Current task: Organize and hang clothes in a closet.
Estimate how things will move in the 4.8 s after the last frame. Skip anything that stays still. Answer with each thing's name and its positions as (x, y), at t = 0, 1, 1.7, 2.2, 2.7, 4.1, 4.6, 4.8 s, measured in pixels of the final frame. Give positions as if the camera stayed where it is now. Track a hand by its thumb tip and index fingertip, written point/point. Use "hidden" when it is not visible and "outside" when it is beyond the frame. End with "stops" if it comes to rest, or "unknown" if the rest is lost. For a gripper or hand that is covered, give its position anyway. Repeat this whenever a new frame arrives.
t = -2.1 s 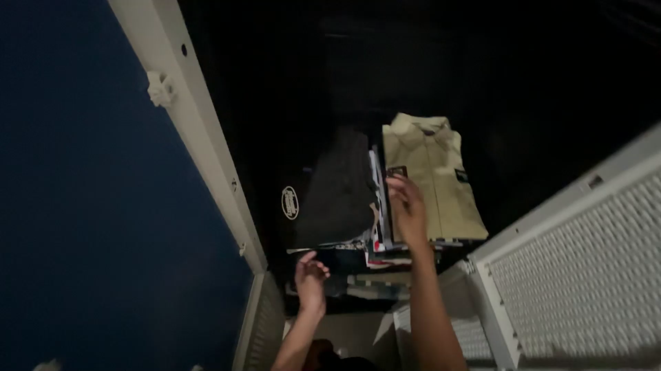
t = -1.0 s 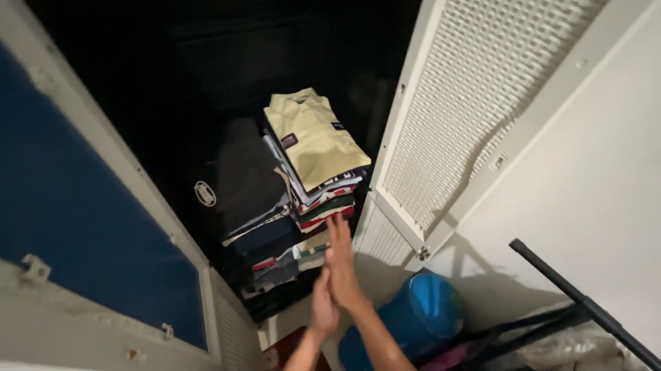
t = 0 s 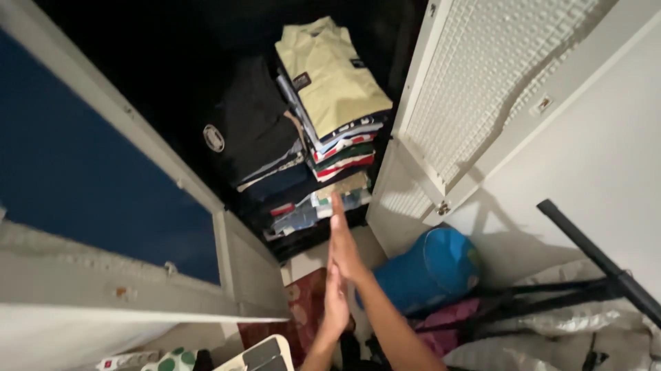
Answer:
left hand: (332, 267)/(337, 245) outside outside outside unknown
right hand: (340, 220)/(338, 197) outside outside outside unknown

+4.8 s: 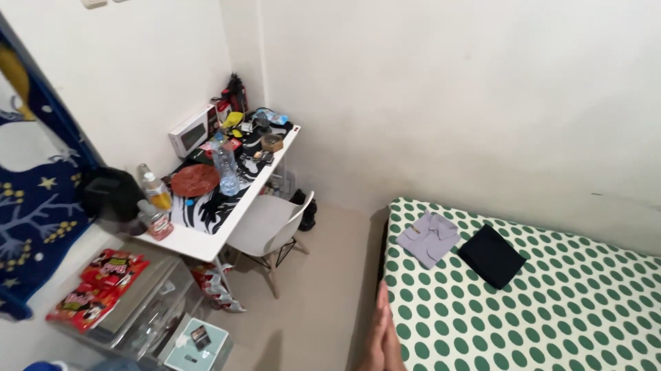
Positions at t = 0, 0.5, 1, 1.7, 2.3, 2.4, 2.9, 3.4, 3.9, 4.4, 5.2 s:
dark navy trousers: (492, 257) (492, 257) (492, 257) (492, 257) (492, 257) (492, 257) (491, 254) (496, 243) (488, 232) (487, 243) outside
left hand: (385, 366)/(386, 331) (392, 235)/(399, 220) (392, 200)/(394, 177) (444, 182)/(433, 179) (474, 202)/(481, 190) (473, 208)/(480, 196) (450, 225)/(457, 217) (448, 215)/(447, 213) (472, 223)/(479, 239) (479, 257)/(486, 271) outside

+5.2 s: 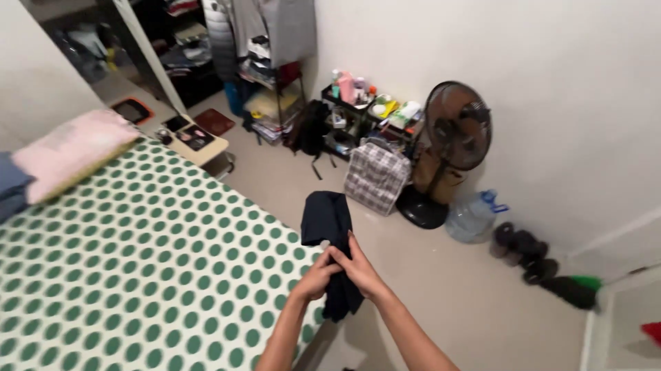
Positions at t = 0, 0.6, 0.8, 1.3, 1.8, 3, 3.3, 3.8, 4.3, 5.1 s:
dark navy trousers: (330, 235) (365, 197) (363, 188) (364, 139) (359, 112) (271, 63) (259, 61) (224, 60) (166, 58) (141, 2)
left hand: (341, 268)/(342, 250) (363, 212)/(361, 203) (353, 191)/(355, 186) (301, 161)/(305, 161) (315, 108)/(313, 107) (271, 59)/(261, 62) (260, 57)/(245, 53) (187, 48)/(177, 46) outside outside
right hand: (336, 249)/(349, 231) (367, 209)/(375, 183) (379, 192)/(373, 168) (433, 130)/(427, 124) (412, 118)/(404, 114) (276, 71)/(272, 60) (268, 60)/(258, 59) (277, 55)/(273, 57) (275, 86)/(275, 87) (196, 27)/(188, 27)

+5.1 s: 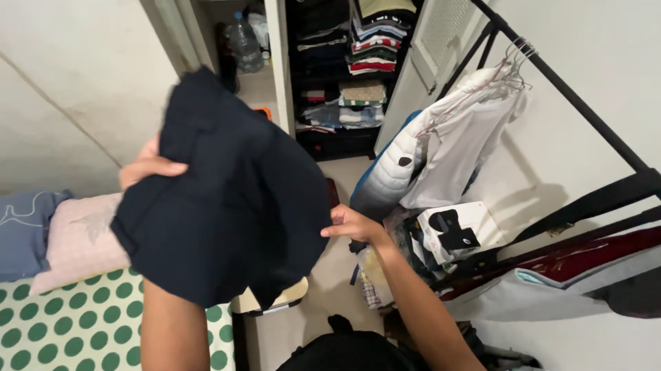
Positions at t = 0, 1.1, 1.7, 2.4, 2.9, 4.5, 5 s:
dark navy trousers: (227, 201) (245, 176) (229, 183) (200, 185) (189, 184) hidden outside
silver wire hanger: hidden hidden (504, 109) (489, 106) (496, 93) (287, 306) (238, 302)
left hand: (181, 169)/(203, 125) (207, 144)/(205, 115) (186, 161)/(186, 142) (148, 179)/(144, 155) (147, 175)/(144, 151) unknown
right hand: (325, 234)/(314, 221) (453, 122)/(463, 114) (484, 117)/(485, 121) (460, 106)/(470, 106) (477, 100)/(486, 96) (244, 283)/(251, 288) (192, 336)/(190, 359)

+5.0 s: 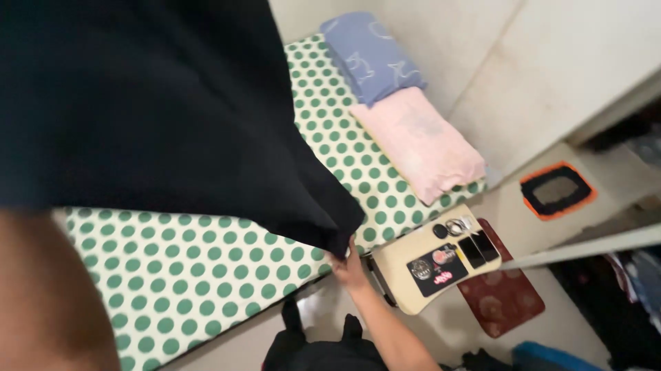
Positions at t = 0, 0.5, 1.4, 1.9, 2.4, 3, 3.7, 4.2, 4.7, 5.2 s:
dark navy trousers: (176, 124) (141, 246) (204, 262) (222, 268) (224, 260) (238, 231) (275, 206) (266, 213) (263, 218) (258, 232)
silver wire hanger: (389, 266) (380, 221) (360, 211) (350, 205) (343, 198) (338, 207) (342, 202) (322, 207) (310, 217) (310, 217)
right hand: (354, 238)/(337, 244) (357, 214)/(366, 220) (348, 210)/(353, 212) (339, 211)/(347, 209) (335, 204)/(343, 204) (336, 204)/(337, 214) (342, 200)/(340, 206) (321, 208)/(321, 210) (320, 220)/(312, 210) (324, 215)/(335, 209)

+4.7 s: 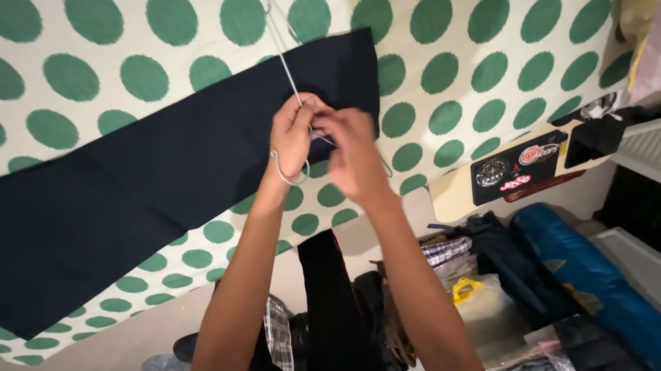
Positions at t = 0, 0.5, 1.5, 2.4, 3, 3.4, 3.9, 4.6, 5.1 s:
dark navy trousers: (165, 170) (166, 174) (138, 188) (134, 189) (80, 226) (80, 226) (157, 170) (168, 174) (43, 259)
silver wire hanger: (306, 111) (305, 111) (242, 136) (101, 215) (89, 240) (82, 243) (52, 249) (17, 253) outside
left hand: (309, 101)/(322, 106) (306, 96)/(318, 106) (242, 129)/(258, 136) (99, 219)/(125, 212) (86, 242)/(119, 236) (81, 247)/(111, 240) (43, 253)/(73, 235) (11, 252)/(42, 242) outside
right hand: (341, 151)/(320, 121) (341, 100)/(369, 75) (364, 80)/(365, 68) (371, 78)/(372, 61) (214, 210)/(184, 179) (116, 207)/(80, 180) (354, 79)/(403, 53) (383, 59)/(385, 35) (188, 220)/(177, 187)

